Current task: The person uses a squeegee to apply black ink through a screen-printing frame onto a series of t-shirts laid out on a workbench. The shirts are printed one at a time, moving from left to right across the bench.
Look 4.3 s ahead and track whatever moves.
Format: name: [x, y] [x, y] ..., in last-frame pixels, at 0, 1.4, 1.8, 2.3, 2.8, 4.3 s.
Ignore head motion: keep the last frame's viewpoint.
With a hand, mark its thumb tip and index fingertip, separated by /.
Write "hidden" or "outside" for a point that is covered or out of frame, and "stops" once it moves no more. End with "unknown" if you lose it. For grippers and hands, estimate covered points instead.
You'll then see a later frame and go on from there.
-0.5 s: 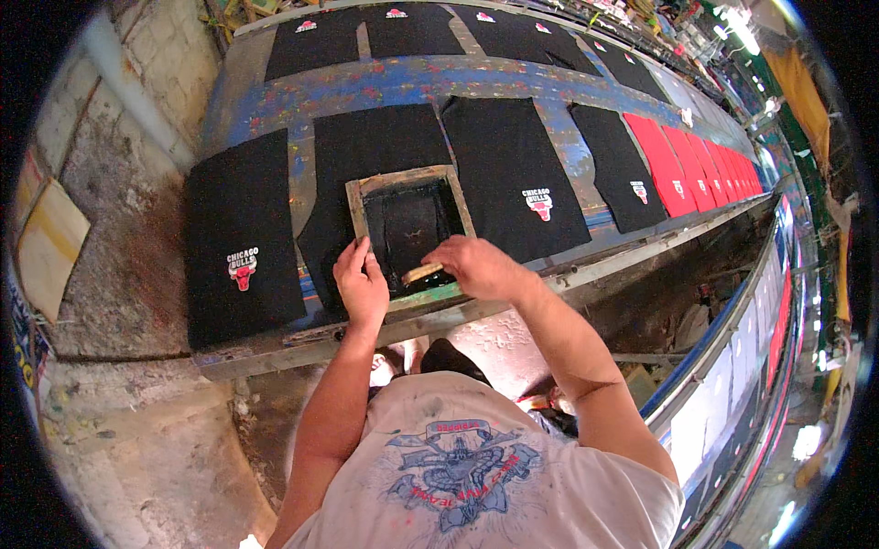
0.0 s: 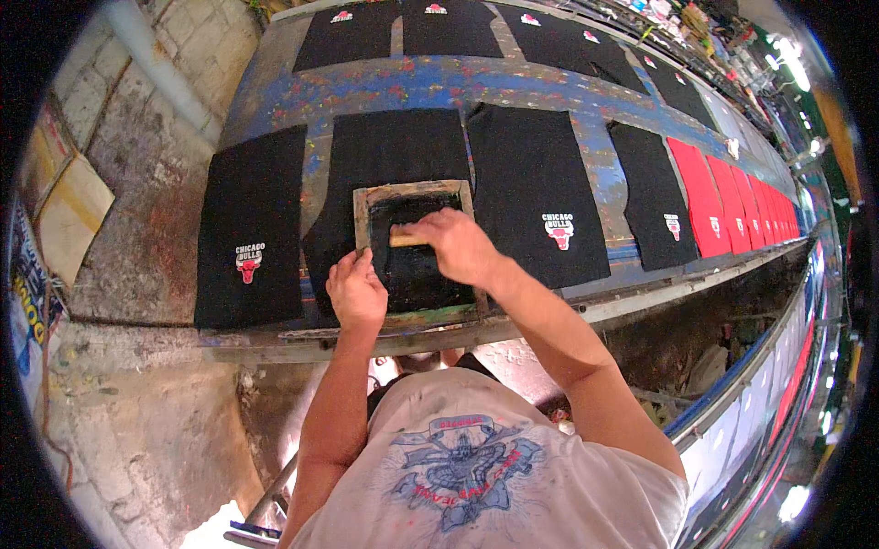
wooden screen-printing frame: [418, 254] [416, 254] [416, 252] [492, 218] [550, 235] [551, 240]
small wooden squeegee: [413, 236] [417, 308] [420, 306] [499, 288] [557, 288] [560, 289]
left hand: [368, 269]/[366, 250] [369, 272]/[363, 248] [364, 278]/[360, 246] [431, 259]/[430, 235] [505, 262]/[511, 244] [508, 265]/[508, 257]
right hand: [435, 246]/[410, 229] [434, 340]/[416, 309] [466, 304]/[468, 269] [545, 286]/[551, 255] [593, 285]/[595, 263] [594, 286]/[595, 264]

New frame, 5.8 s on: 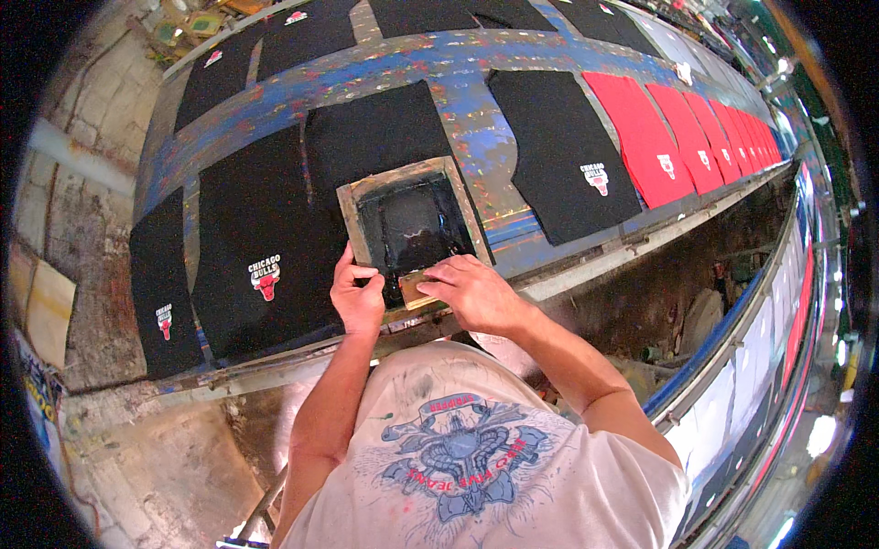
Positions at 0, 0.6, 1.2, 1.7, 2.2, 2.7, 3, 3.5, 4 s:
wooden screen-printing frame: [415, 236] [417, 241] [414, 237] [414, 241] [414, 238] [400, 226] [319, 276] [297, 336] [318, 344]
small wooden squeegee: [423, 287] [400, 192] [426, 276] [411, 235] [425, 296] [418, 297] [350, 362] [339, 400] [346, 406]
left hand: [377, 275]/[373, 271] [378, 269]/[363, 246] [374, 270]/[365, 246] [375, 270]/[365, 247] [372, 268]/[360, 235] [348, 269]/[347, 250] [272, 345]/[260, 326] [252, 391]/[258, 395] [282, 396]/[261, 371]
right hand: [451, 302]/[425, 285] [421, 193]/[400, 187] [450, 269]/[422, 263] [435, 239]/[403, 231] [452, 321]/[426, 293] [467, 290]/[465, 248] [425, 356]/[394, 302] [402, 393]/[360, 346] [411, 411]/[381, 368]

